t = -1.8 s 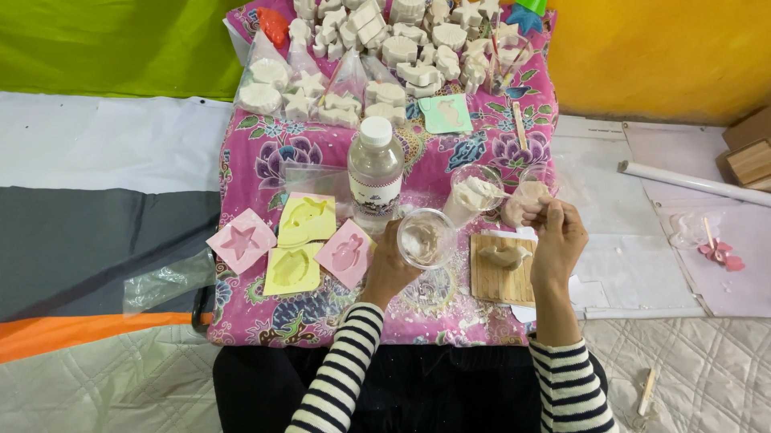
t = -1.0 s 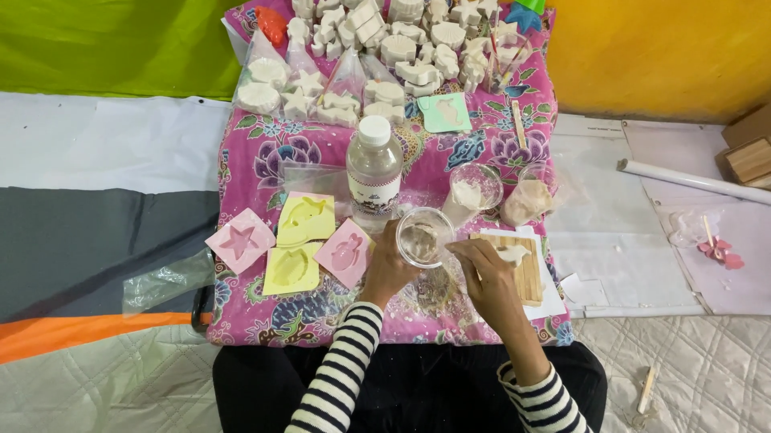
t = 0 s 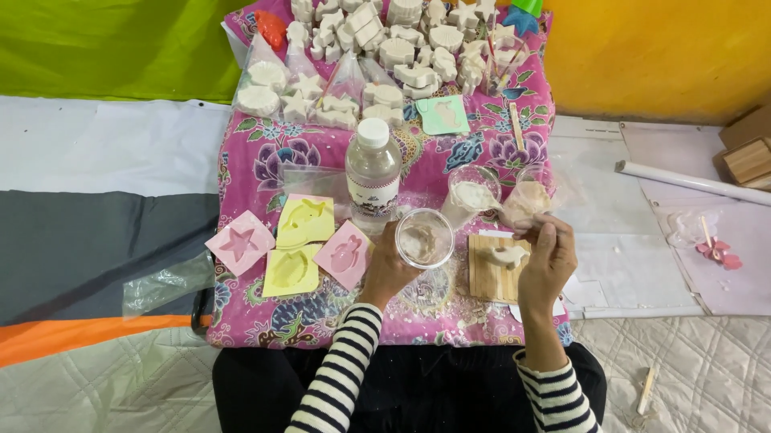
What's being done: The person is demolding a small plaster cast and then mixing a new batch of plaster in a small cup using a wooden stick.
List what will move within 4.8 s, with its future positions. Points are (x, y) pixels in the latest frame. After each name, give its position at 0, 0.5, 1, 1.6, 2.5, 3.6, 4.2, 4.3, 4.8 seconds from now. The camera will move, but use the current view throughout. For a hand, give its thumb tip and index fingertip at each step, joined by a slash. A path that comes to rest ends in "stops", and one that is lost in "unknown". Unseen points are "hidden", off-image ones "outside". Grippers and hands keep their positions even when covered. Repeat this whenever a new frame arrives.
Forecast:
small clear plastic spoon: (506, 208) (483, 202) (493, 205) (502, 201) (438, 247) (436, 243) hidden hidden hidden
left hand: (435, 254)/(412, 224) (434, 256)/(411, 224) (434, 257)/(412, 224) (435, 257)/(411, 224) (435, 260)/(410, 225) (434, 255)/(411, 228) (444, 269)/(408, 222) (442, 272)/(408, 227) (432, 280)/(402, 222)
right hand: (550, 224)/(533, 215) (502, 203)/(491, 200) (533, 208)/(516, 204) (552, 216)/(535, 209) (460, 258)/(447, 254) (449, 250)/(440, 244) (451, 261)/(462, 234) (451, 260)/(463, 232) (444, 273)/(457, 251)

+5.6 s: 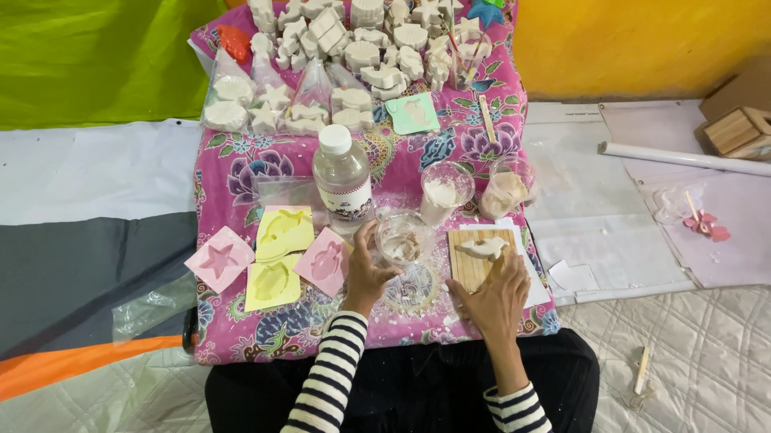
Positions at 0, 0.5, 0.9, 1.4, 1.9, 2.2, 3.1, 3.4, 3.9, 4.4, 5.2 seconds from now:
clear water bottle with label: (343, 183) (343, 183) (343, 183) (341, 187) (313, 184) (298, 216) (326, 148) (334, 142) (344, 173) (341, 165) (345, 171)
white bottle cap: (335, 138) (335, 138) (335, 138) (329, 141) (287, 151) (265, 167) (296, 87) (303, 85) (328, 122) (320, 119) (290, 86)
square wooden board: (483, 260) (484, 261) (462, 265) stops
left hand: (402, 276)/(374, 220) (400, 277)/(369, 221) (334, 229)/(313, 213) (350, 151)/(325, 125) (310, 155)/(285, 130) (295, 176)/(271, 142) (320, 92)/(298, 68) (332, 89)/(300, 78) (344, 132)/(325, 117) (351, 118)/(311, 118) (306, 84)/(295, 111)
right hand: (445, 281)/(504, 254) (452, 282)/(513, 251) (458, 287)/(494, 264) (456, 291)/(487, 267) (468, 293)/(498, 266) (365, 280)/(397, 217) (299, 167)/(327, 102) (313, 165)/(340, 104) (338, 191)/(354, 125) (333, 183)/(348, 118) (331, 193)/(342, 127)

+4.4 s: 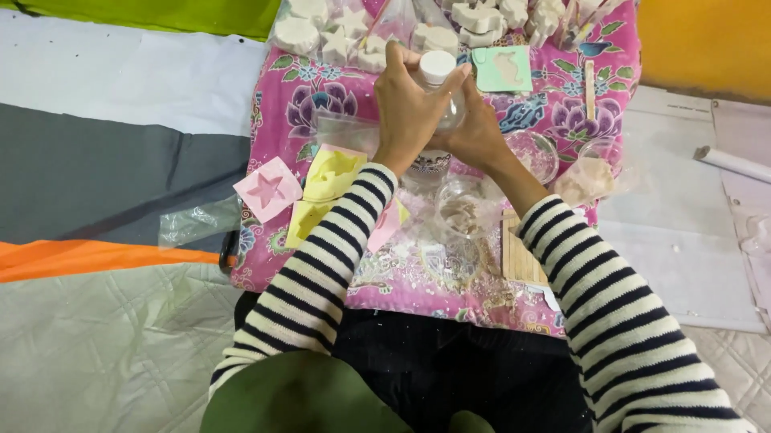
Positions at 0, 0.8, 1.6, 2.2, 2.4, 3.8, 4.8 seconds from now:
clear water bottle with label: (434, 125) (434, 133) (455, 116) (555, 55) (590, 64) (549, 267) (559, 269)
white bottle cap: (437, 65) (417, 18) (357, 173) (353, 184) stops
left hand: (467, 71)/(420, 64) (430, 20)/(405, 53) (347, 168)/(346, 160) (474, 246)/(461, 187) (460, 235)/(444, 173) (484, 215)/(452, 169) (488, 226)/(451, 181)
right hand: (420, 144)/(453, 73) (417, 154)/(444, 82) (425, 130)/(466, 77) (534, 61)/outside (590, 63)/outside (533, 282)/(515, 218) (540, 280)/(521, 225)

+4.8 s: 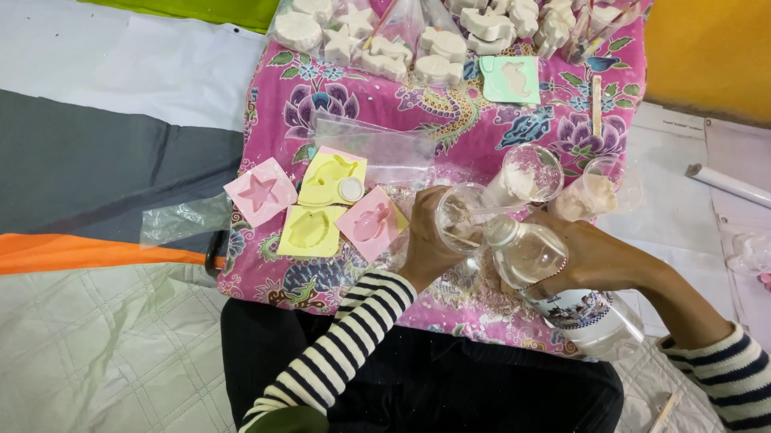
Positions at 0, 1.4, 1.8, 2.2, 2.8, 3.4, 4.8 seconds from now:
clear plastic mixing cup: (464, 220) (431, 190) (404, 196) (423, 222) (437, 233) (437, 233) (439, 225)
clear water bottle with label: (558, 284) (532, 248) (496, 149) (488, 134) (475, 138) (460, 143) (460, 143)
white bottle cap: (351, 189) (351, 189) (351, 189) (351, 189) (351, 189) (351, 189) (502, 72)
left hand: (488, 237)/(453, 190) (464, 204)/(409, 165) (438, 208)/(382, 170) (454, 236)/(409, 192) (467, 247)/(432, 205) (468, 254)/(441, 204) (468, 252)/(432, 197)
right hand: (540, 296)/(521, 237) (514, 263)/(523, 188) (459, 155)/(523, 107) (457, 133)/(524, 101) (448, 153)/(514, 100) (396, 141)/(414, 104) (495, 84)/(516, 71)

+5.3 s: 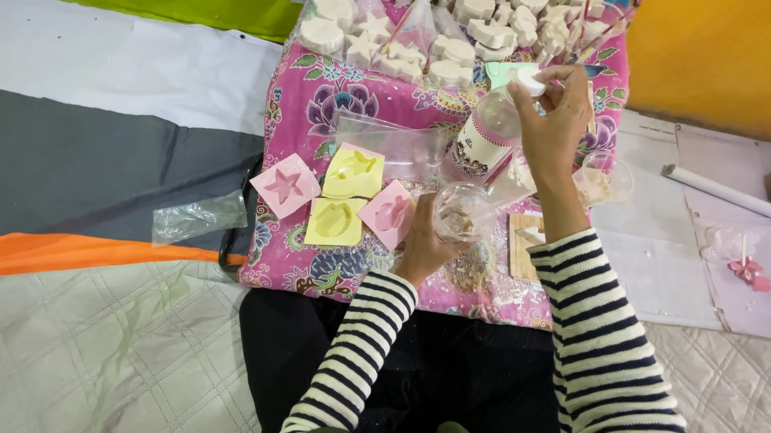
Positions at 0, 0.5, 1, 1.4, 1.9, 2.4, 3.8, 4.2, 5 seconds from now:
clear plastic mixing cup: (461, 214) (463, 215) (463, 215) (461, 214) (462, 217) (462, 225) (468, 261) (469, 260) (475, 248)
left hand: (480, 241)/(449, 193) (480, 240)/(450, 192) (480, 241)/(449, 193) (480, 239)/(449, 194) (479, 242)/(447, 194) (478, 252)/(453, 200) (479, 271)/(469, 231) (481, 272)/(471, 230) (486, 263)/(470, 223)
right hand: (514, 86)/(542, 78) (517, 89)/(543, 84) (499, 94)/(542, 84) (496, 88)/(545, 71) (518, 77)/(529, 68) (512, 82)/(536, 74) (492, 271)/(485, 268) (495, 264)/(486, 264) (502, 266)/(487, 265)

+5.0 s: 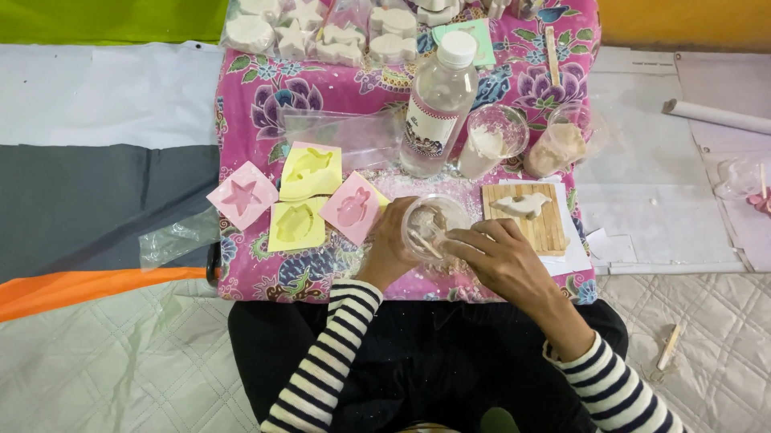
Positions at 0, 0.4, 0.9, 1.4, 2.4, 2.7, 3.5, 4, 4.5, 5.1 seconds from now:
clear plastic mixing cup: (434, 229) (426, 201) (435, 210) (439, 212) (444, 198) (438, 196) (437, 202) (431, 202) (426, 200) (420, 192)
small clear plastic spoon: (437, 232) (428, 204) (432, 218) (438, 218) (441, 220) (445, 211) (441, 210) (436, 202) (438, 209) hidden
left hand: (448, 242)/(425, 203) (445, 217)/(418, 179) (444, 219)/(424, 182) (440, 216)/(424, 184) (430, 226)/(422, 181) (429, 222)/(415, 185) (431, 223)/(416, 190) (430, 226)/(420, 194) (429, 220)/(412, 197) (430, 217)/(414, 193)
right hand: (460, 244)/(445, 245) (447, 215)/(435, 212) (452, 226)/(441, 224) (465, 228)/(448, 225) (463, 236)/(445, 229) (467, 213)/(460, 214) (464, 212)/(455, 213) (448, 205)/(449, 212) (456, 211)/(452, 216) (430, 208)/(433, 214)

